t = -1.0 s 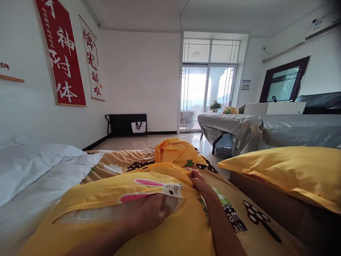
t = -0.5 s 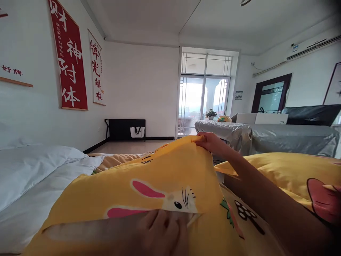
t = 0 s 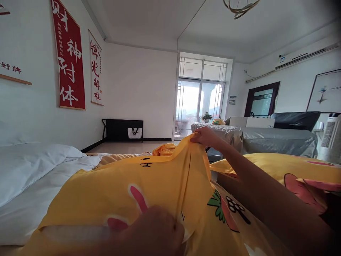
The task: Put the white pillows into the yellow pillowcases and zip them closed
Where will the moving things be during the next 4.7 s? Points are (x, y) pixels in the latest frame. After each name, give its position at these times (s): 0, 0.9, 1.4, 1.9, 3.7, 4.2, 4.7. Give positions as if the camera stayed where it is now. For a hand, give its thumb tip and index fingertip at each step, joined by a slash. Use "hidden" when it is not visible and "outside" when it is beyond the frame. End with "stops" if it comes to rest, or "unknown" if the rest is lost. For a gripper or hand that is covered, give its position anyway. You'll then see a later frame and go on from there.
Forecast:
yellow pillowcase with rabbit print: (136, 199) (159, 196) (162, 193) (163, 198) hidden (123, 182) (137, 189)
white pillow: (85, 233) hidden hidden hidden hidden hidden (109, 197)
left hand: (178, 238)/(171, 235) (198, 126)/(194, 131) (202, 132)/(192, 136) (202, 125)/(199, 129) unknown
right hand: (192, 140)/(197, 140) (194, 134)/(196, 136) (190, 146)/(190, 145) (192, 138)/(193, 140) unknown

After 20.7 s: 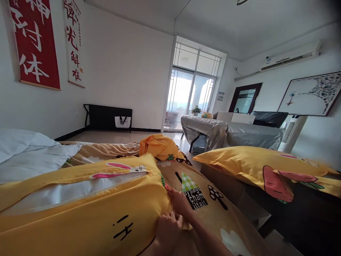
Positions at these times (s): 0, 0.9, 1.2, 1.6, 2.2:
yellow pillowcase with rabbit print: (96, 210) (93, 211) (92, 213) (90, 211) (85, 220)
left hand: (175, 220)/(176, 219) (163, 214)/(163, 215) (157, 221)/(157, 219) (154, 225)/(154, 226) (156, 248)/(152, 251)
right hand: (169, 192)/(167, 194) (170, 194)/(167, 195) (171, 195)/(170, 196) (162, 185)/(163, 191) (161, 183)/(164, 189)

